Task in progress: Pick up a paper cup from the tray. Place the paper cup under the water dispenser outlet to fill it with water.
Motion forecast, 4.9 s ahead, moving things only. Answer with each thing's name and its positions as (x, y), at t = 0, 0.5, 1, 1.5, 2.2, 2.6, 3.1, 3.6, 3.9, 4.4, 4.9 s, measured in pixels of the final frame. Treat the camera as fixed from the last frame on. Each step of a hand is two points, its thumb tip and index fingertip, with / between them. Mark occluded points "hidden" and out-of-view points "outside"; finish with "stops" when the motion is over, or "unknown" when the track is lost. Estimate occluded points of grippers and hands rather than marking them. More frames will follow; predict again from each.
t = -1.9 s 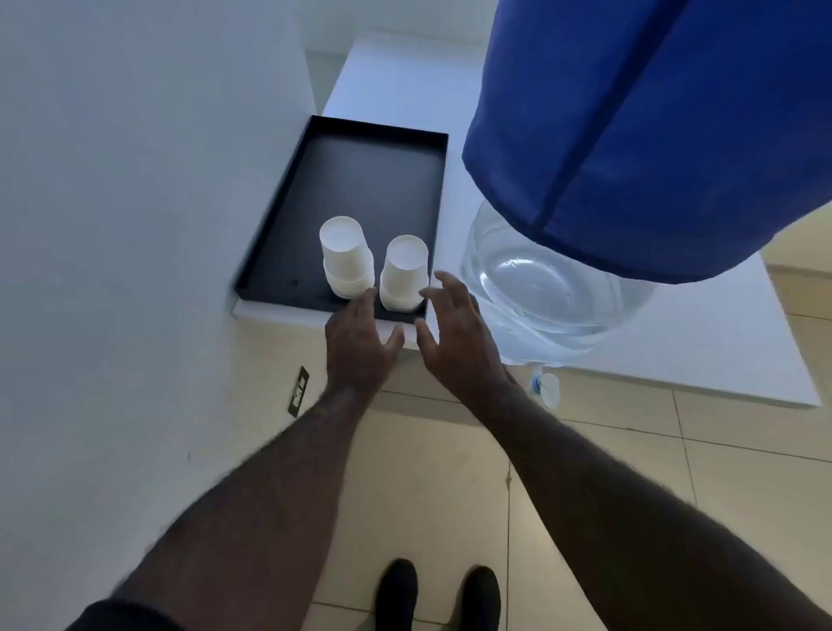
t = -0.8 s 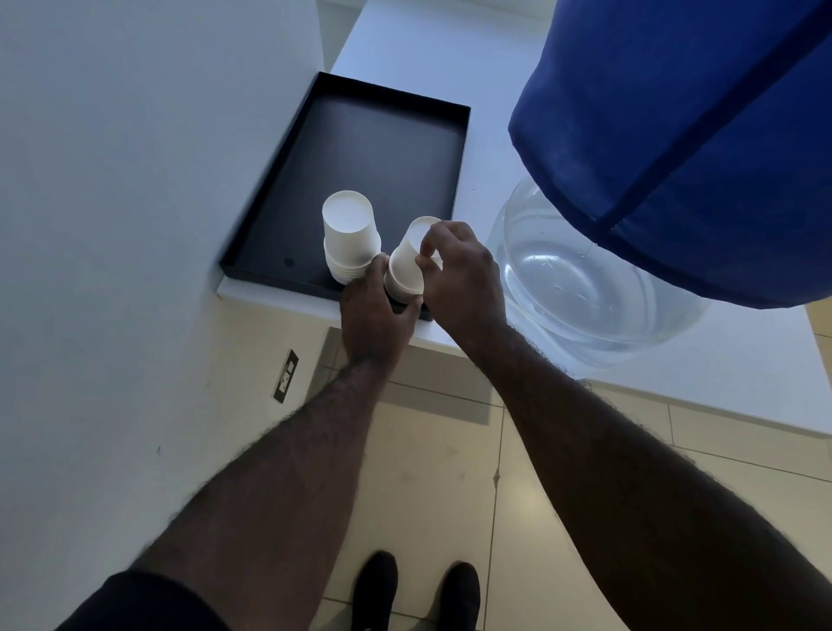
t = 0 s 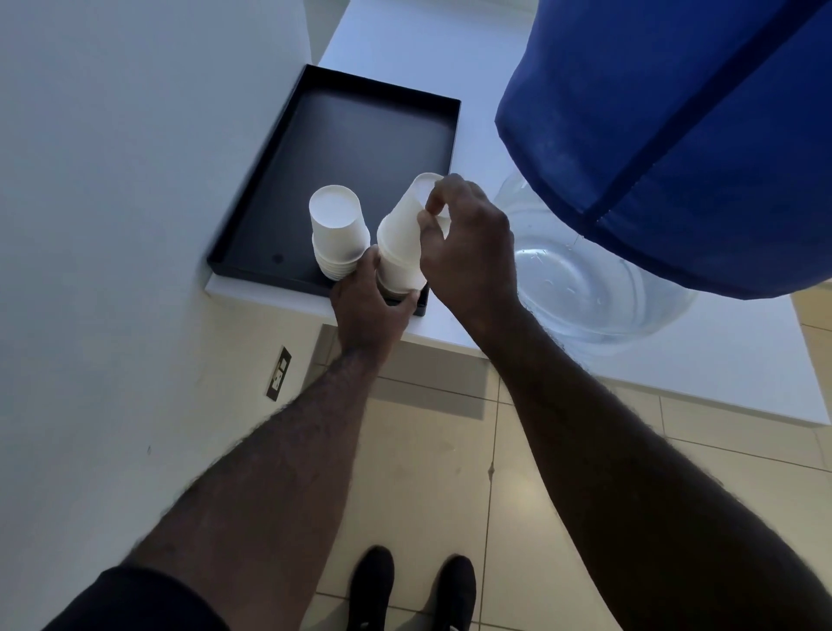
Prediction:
white paper cup: (412, 215) (422, 226) (426, 223) (418, 219) (416, 222) (439, 194) (419, 291) (460, 404) (504, 432) (549, 419) (561, 409)
left hand: (419, 291)/(378, 252) (394, 269)/(370, 236) (381, 251)/(399, 251) (379, 251)/(395, 259) (411, 275)/(383, 242) (394, 291)/(378, 253) (453, 311)/(387, 257) (483, 426)/(442, 365) (495, 465)/(484, 388) (568, 432)/(560, 372) (553, 416)/(554, 387)
right hand: (428, 212)/(437, 209) (440, 225)/(456, 208) (454, 220)/(465, 213) (442, 215)/(453, 206) (428, 218)/(440, 207) (475, 186)/(484, 188) (454, 312)/(437, 305) (469, 423)/(469, 385) (472, 451)/(502, 408) (515, 424)/(550, 399) (525, 410)/(555, 381)

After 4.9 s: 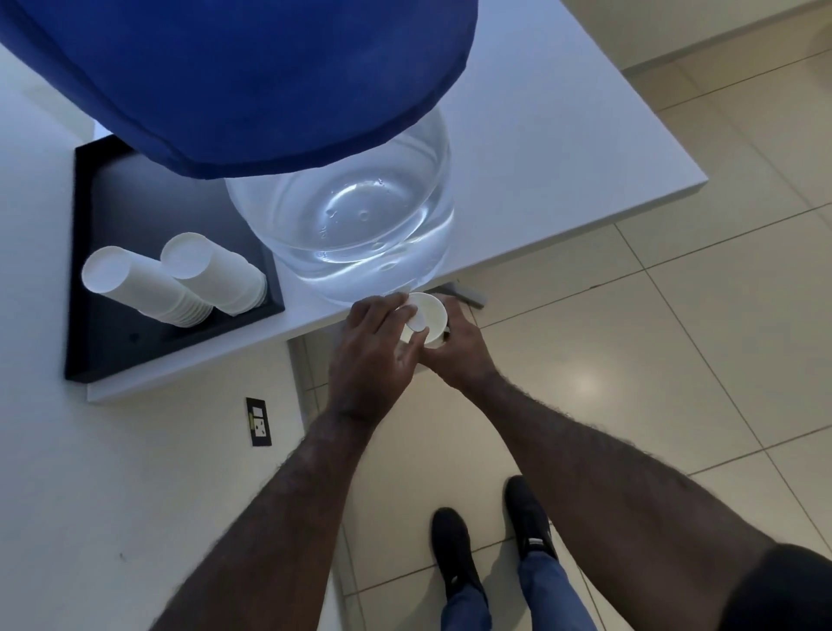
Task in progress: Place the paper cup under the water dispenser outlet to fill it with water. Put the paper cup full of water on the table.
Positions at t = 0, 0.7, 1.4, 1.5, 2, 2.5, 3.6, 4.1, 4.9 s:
white paper cup: (426, 321) (425, 327) (423, 328) (423, 329) (423, 327) (423, 327) (430, 330) (461, 360) (507, 207)
left hand: (418, 333)/(405, 307) (406, 293)/(402, 290) (404, 282)/(403, 286) (404, 282)/(403, 286) (406, 284)/(402, 288) (407, 286)/(401, 289) (418, 337)/(409, 310) (413, 319)/(411, 302) (420, 326)/(416, 307)
right hand: (398, 341)/(423, 298) (400, 352)/(423, 307) (399, 353)/(421, 308) (398, 353)/(422, 307) (398, 352)/(420, 306) (399, 351)/(421, 306) (399, 354)/(422, 310) (442, 383)/(464, 339) (473, 229)/(520, 189)

